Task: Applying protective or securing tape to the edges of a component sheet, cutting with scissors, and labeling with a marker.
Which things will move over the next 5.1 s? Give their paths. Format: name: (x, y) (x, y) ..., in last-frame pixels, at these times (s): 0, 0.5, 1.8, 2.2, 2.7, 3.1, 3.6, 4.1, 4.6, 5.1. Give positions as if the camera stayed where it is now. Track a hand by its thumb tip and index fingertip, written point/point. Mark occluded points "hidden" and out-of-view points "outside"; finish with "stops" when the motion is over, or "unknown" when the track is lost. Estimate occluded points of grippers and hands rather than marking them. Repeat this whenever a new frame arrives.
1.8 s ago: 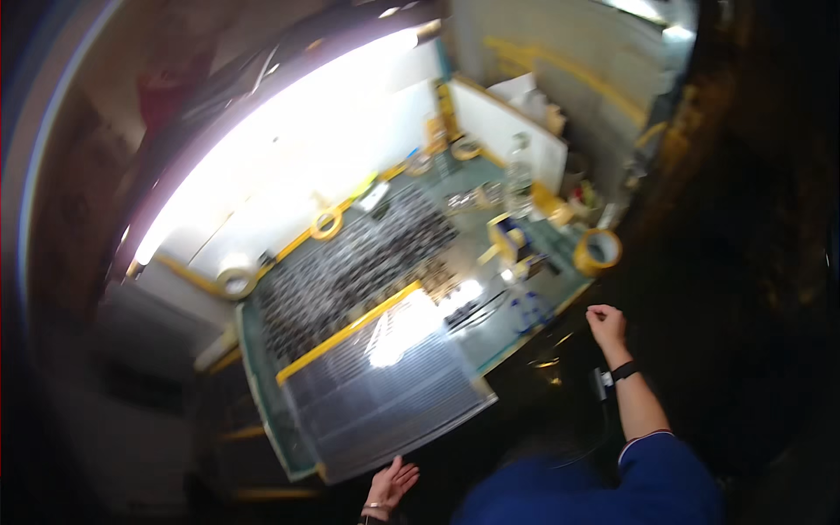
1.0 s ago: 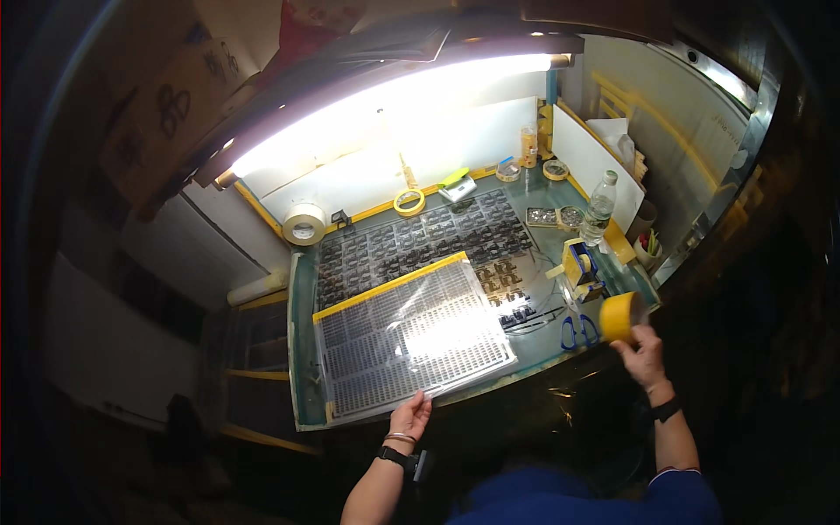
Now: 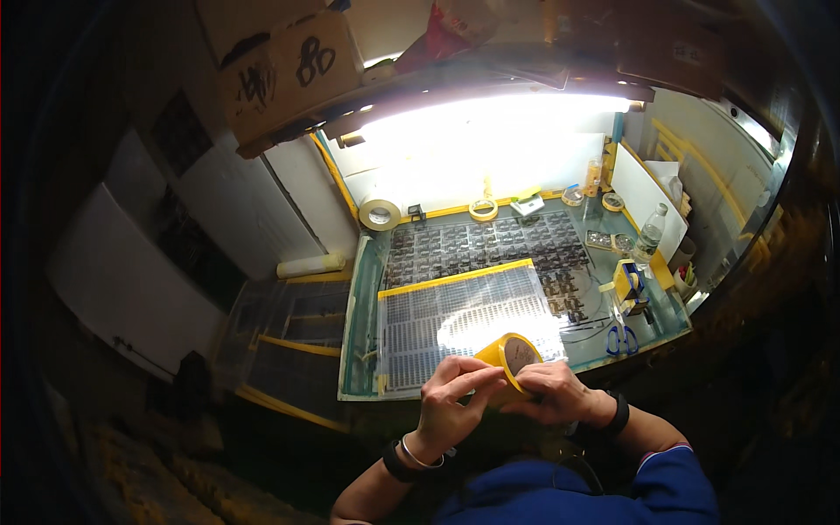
wide yellow tape roll: (509, 361) (506, 360) (496, 364) (496, 367) (492, 367) (499, 348) (499, 398) (549, 364) (600, 344) (595, 347)
left hand: (499, 383)/(499, 369) (491, 385)/(495, 385) (478, 382)/(477, 370) (476, 378)/(473, 377) (476, 383)/(476, 366) (474, 376)/(473, 373) (470, 386)/(472, 383) (403, 396)/(406, 399) (379, 401)/(381, 405) (371, 402)/(373, 405)
right hand: (508, 411)/(522, 392) (502, 414)/(514, 392) (495, 412)/(515, 392) (494, 416)/(519, 395) (491, 413)/(506, 391) (483, 383)/(482, 362) (480, 382)/(477, 360) (548, 397)/(556, 369) (591, 367)/(599, 356) (581, 369)/(590, 359)

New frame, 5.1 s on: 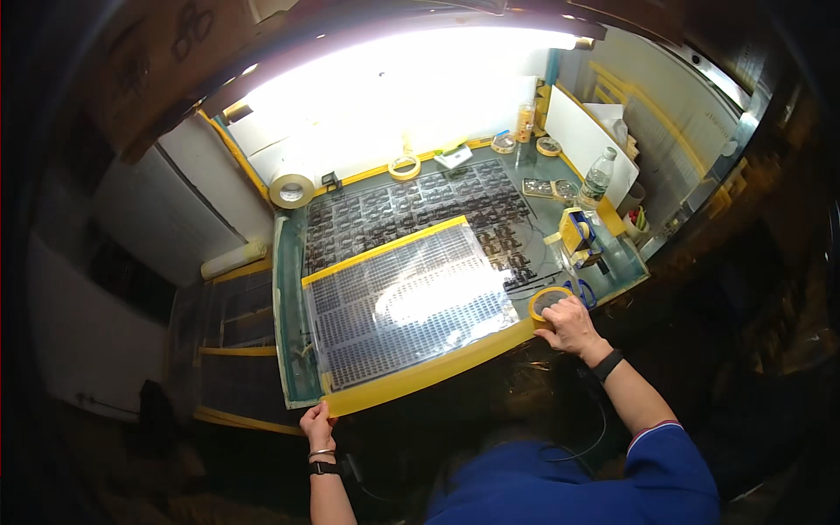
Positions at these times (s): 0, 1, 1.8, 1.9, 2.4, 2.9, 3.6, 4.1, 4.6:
wide yellow tape roll: (551, 307) (483, 329) (468, 336) stops
blue-handled scissors: (576, 286) (576, 286) (593, 290) (596, 317) (508, 392) (499, 383) (497, 384) (500, 382) (493, 378)
strip of yellow tape: (430, 371) (365, 414) (387, 463) (393, 475) (411, 479) stops
left hand: (323, 400)/(326, 403) (256, 464)/(259, 462) outside outside outside outside outside outside outside
right hand: (539, 332)/(548, 321) (477, 360)/(485, 350) (597, 301)/(602, 291) (593, 334)/(604, 312) (505, 409)/(488, 411) (489, 402)/(479, 400) (485, 405)/(478, 399) (490, 407)/(472, 394) (477, 401)/(468, 392)

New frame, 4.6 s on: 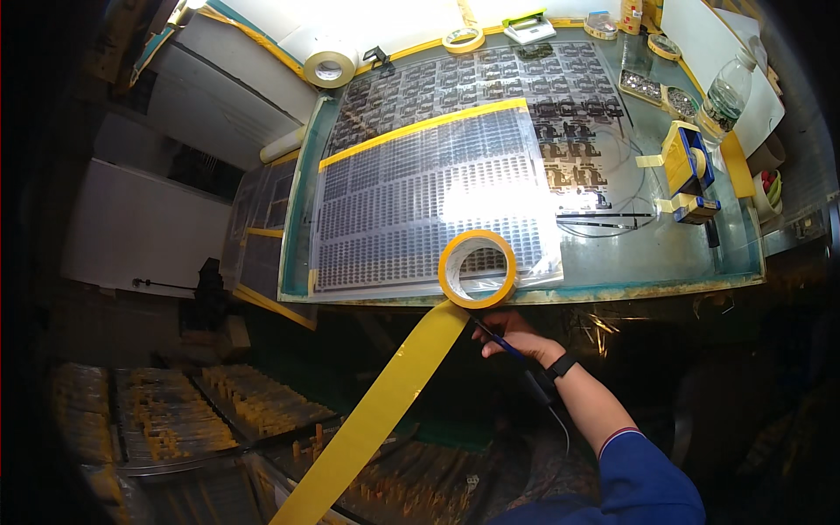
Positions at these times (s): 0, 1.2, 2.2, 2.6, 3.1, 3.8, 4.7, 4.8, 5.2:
wide yellow tape roll: (478, 269) (478, 269) (682, 305) (759, 241) stops
blue-handled scissors: (497, 339) (494, 337) (653, 349) (760, 266) (768, 255) (771, 268) stops
strip of yellow tape: (375, 413) (380, 412) (329, 429) (297, 439) (309, 441) (182, 412) (410, 386) (407, 384) (371, 381)
left hand: outside outside (219, 451)/(220, 454) (220, 448)/(221, 452) (241, 454)/(244, 457) (140, 424)/(143, 337) (320, 402)/(317, 399) (305, 398)/(300, 394) (270, 394)/(266, 396)
right hand: (479, 356)/(476, 339) (480, 357)/(482, 340) (656, 345)/(663, 323) (742, 258)/(755, 257) (755, 258)/(768, 240) (194, 413)/(160, 369) (528, 363)/(544, 351) (513, 351)/(523, 345) (446, 348)/(451, 339)

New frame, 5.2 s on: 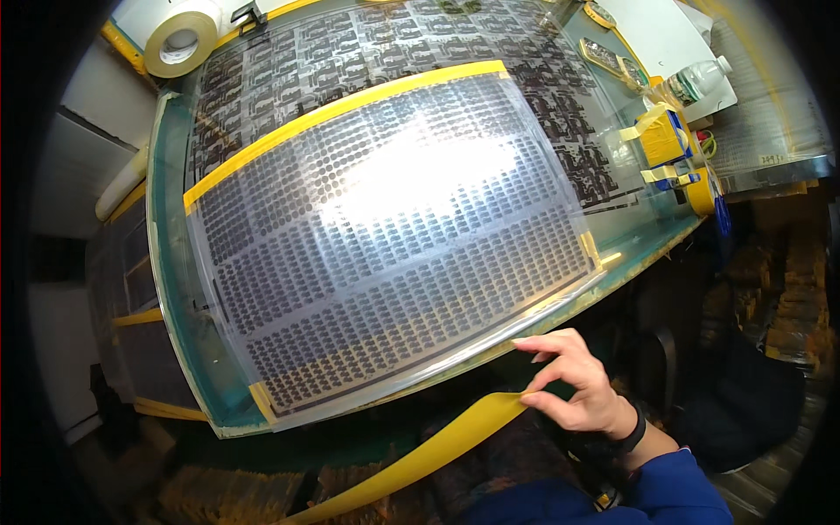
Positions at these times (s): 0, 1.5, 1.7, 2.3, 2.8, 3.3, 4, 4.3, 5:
strip of yellow tape: (409, 466) (418, 450) (422, 455) (369, 486) (370, 495) (391, 474) (478, 388) (470, 365) (461, 343)
left hand: outside (287, 514)/(281, 510) (303, 517)/(298, 511) outside outside outside (310, 454)/(292, 433) (294, 440)/(296, 434) (284, 402)/(293, 406)
right hand: (526, 398)/(534, 388) (540, 372)/(550, 365) (545, 368)/(554, 363) (441, 423)/(446, 420) (419, 439)/(422, 437) (512, 390)/(520, 383) (653, 276)/(652, 275) (650, 256)/(648, 237) (640, 238)/(640, 223)

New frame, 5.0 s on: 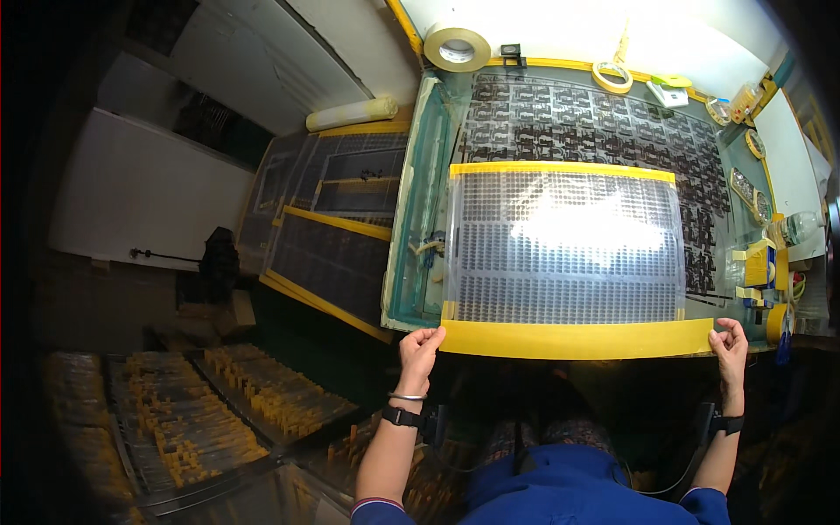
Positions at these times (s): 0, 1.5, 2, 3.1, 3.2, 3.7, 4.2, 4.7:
left hand: (443, 327)/(444, 334) (430, 328)/(432, 333) (430, 329)/(420, 331) (504, 361)/(484, 315) (516, 368)/(499, 319) (663, 367)/(672, 319) (666, 347)/(669, 317) (673, 336)/(671, 330)
right hand: (712, 332)/(718, 323) (688, 339)/(699, 331) (684, 338)/(695, 333) (686, 334)/(696, 327) (685, 333)/(695, 327) (678, 336)/(688, 331) (687, 327)/(695, 323) (702, 333)/(712, 302)

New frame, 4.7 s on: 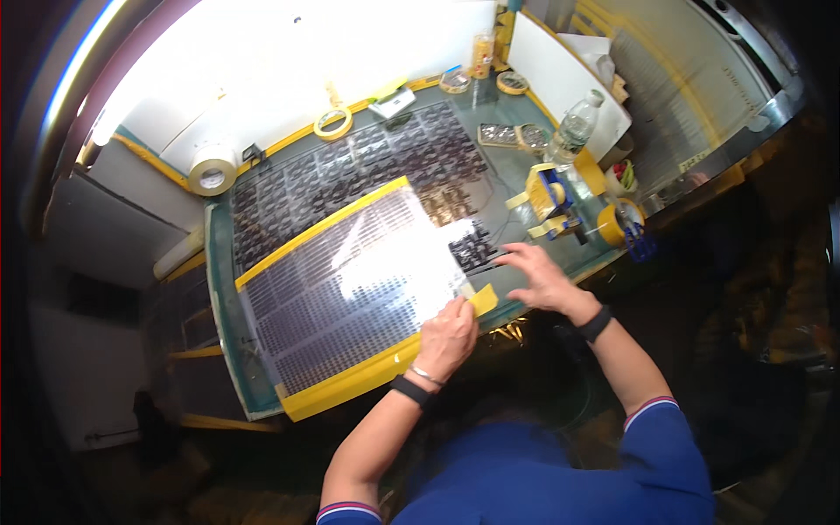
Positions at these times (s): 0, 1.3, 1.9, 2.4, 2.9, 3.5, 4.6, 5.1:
plastic-covered component sheet with yellow edge: (353, 293) (340, 299) (282, 281) (378, 341) (376, 345) (375, 348) (381, 348) (382, 347)
strip of yellow tape: (388, 364) (369, 359) (199, 302) (338, 285) (347, 293) (343, 298) (350, 295) (352, 294)
left hand: (471, 317)/(465, 313) (341, 409)/(313, 388) (180, 384)/(170, 372) (215, 320)/(213, 315) (276, 328)/(265, 297) (259, 327)/(260, 319) (248, 329)/(250, 323) (249, 330)/(250, 322)
right hand: (514, 293)/(501, 262) (427, 288)/(420, 281) (431, 61)/(428, 60) (468, 215)/(475, 206) (441, 253)/(431, 223) (459, 240)/(458, 232) (449, 243)/(446, 235) (456, 241)/(447, 234)

